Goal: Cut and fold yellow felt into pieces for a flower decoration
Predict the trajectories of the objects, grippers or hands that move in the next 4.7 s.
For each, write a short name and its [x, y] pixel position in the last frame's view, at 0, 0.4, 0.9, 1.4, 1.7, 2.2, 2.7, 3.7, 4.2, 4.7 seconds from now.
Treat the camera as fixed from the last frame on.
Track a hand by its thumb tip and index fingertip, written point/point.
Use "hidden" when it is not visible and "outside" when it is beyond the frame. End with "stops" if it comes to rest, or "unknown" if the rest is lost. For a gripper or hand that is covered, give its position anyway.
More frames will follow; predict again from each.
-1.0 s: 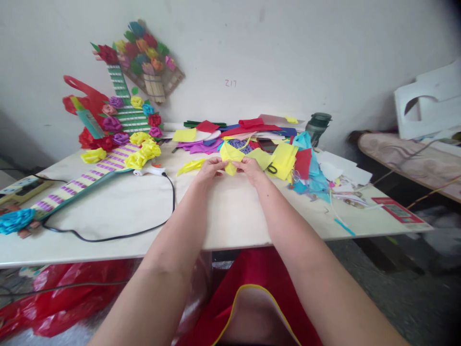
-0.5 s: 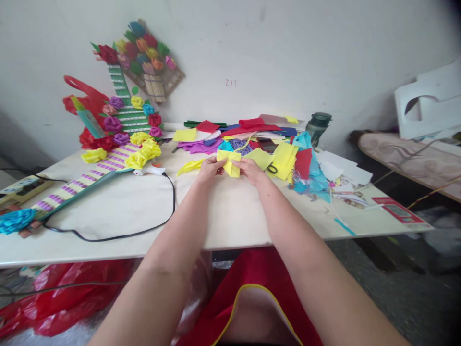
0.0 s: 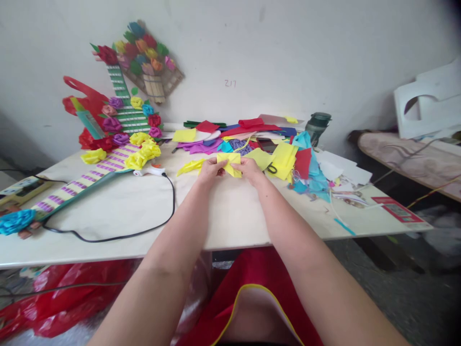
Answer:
yellow felt piece: [230, 163] [232, 164] [232, 168] [235, 170] [235, 171] [235, 170] [235, 170] [235, 172] stops
left hand: [230, 161]/[225, 164] [231, 162]/[227, 164] [232, 162]/[228, 165] [236, 167]/[231, 168] [237, 168]/[231, 169] [236, 168]/[232, 168] [235, 168]/[232, 168] [234, 167]/[230, 169] [236, 169]/[231, 171] [236, 171]/[230, 174]
right hand: [228, 165]/[231, 165] [236, 153]/[236, 161] [234, 158]/[240, 163] [232, 160]/[237, 162] stops

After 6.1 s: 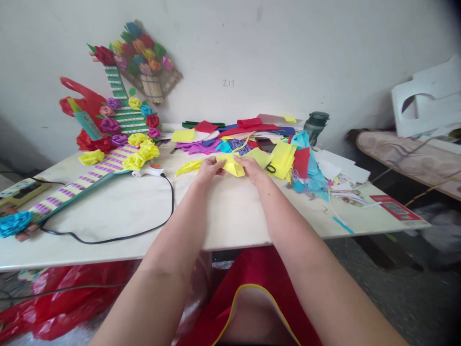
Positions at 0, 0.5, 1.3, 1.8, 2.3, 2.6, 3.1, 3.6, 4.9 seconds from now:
left hand: [229, 160]/[224, 164] [229, 162]/[223, 165] [224, 164]/[226, 162] [223, 163]/[224, 161] [219, 162]/[223, 158] [217, 153]/[220, 157] [227, 159]/[224, 164] stops
right hand: [232, 155]/[232, 162] [227, 166]/[232, 165] [228, 165]/[230, 163] [233, 164]/[228, 162] [232, 159]/[231, 165] [229, 162]/[231, 164] [230, 156]/[228, 159] [229, 159]/[233, 166] [229, 161]/[232, 167]

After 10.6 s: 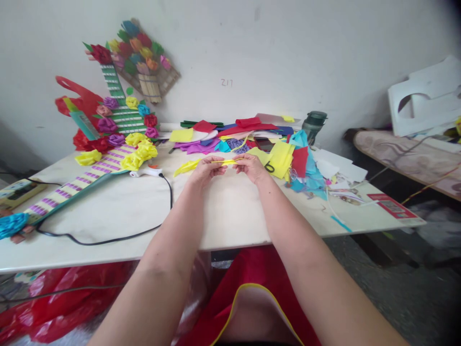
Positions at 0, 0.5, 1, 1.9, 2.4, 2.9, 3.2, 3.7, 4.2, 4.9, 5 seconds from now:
left hand: [224, 163]/[222, 160] [222, 163]/[221, 160] [220, 163]/[221, 160] [220, 159]/[221, 158] [228, 162]/[226, 166] [230, 163]/[225, 167] [229, 162]/[224, 166] [228, 161]/[221, 166] [220, 151]/[218, 164] [226, 158]/[220, 166] [227, 159]/[220, 166]
right hand: [235, 162]/[234, 159] [238, 162]/[235, 160] [231, 157]/[234, 162] [227, 163]/[235, 168] [226, 163]/[232, 167] [227, 164]/[232, 169] [228, 163]/[232, 168] [227, 165]/[230, 172] [224, 165]/[229, 170] stops

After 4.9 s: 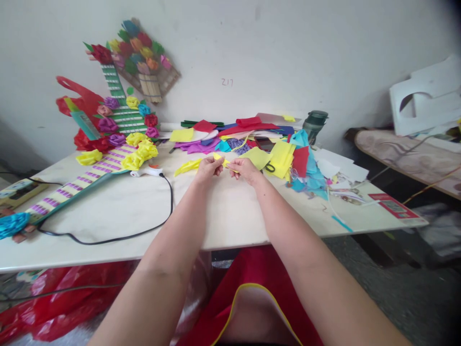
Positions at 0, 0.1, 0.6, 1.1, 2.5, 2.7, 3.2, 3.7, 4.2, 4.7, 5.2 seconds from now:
left hand: [226, 158]/[220, 165] [227, 158]/[221, 166] [229, 159]/[221, 167] [225, 156]/[217, 164] [226, 157]/[219, 166] [225, 156]/[218, 165] [225, 155]/[219, 165] [219, 157]/[223, 157] [224, 165]/[227, 159] [224, 163]/[222, 163] [218, 161]/[217, 162]
right hand: [223, 165]/[230, 171] [223, 164]/[231, 170] [224, 164]/[230, 170] [225, 164]/[228, 169] [222, 168]/[228, 173] [221, 168]/[226, 173] [223, 166]/[227, 171] [226, 163]/[228, 169] [229, 156]/[228, 170] [231, 152]/[226, 170] [229, 161]/[223, 167]

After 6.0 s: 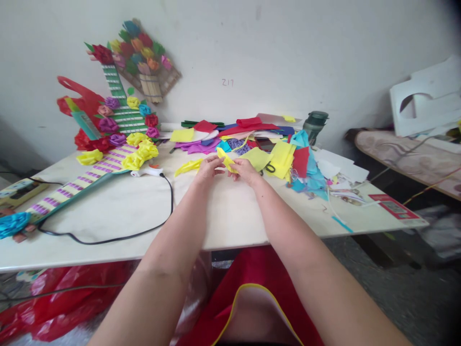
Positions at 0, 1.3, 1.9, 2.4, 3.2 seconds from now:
yellow felt piece: [226, 161] [193, 154] [182, 159] [184, 162] [186, 162]
left hand: [225, 159]/[224, 160] [192, 153]/[190, 155] [183, 164]/[181, 164] [184, 169]/[183, 168] [186, 168]/[184, 166]
right hand: [228, 165]/[228, 167] [226, 172]/[222, 171] [224, 173]/[219, 171] [210, 168]/[205, 164] [212, 171]/[209, 172]

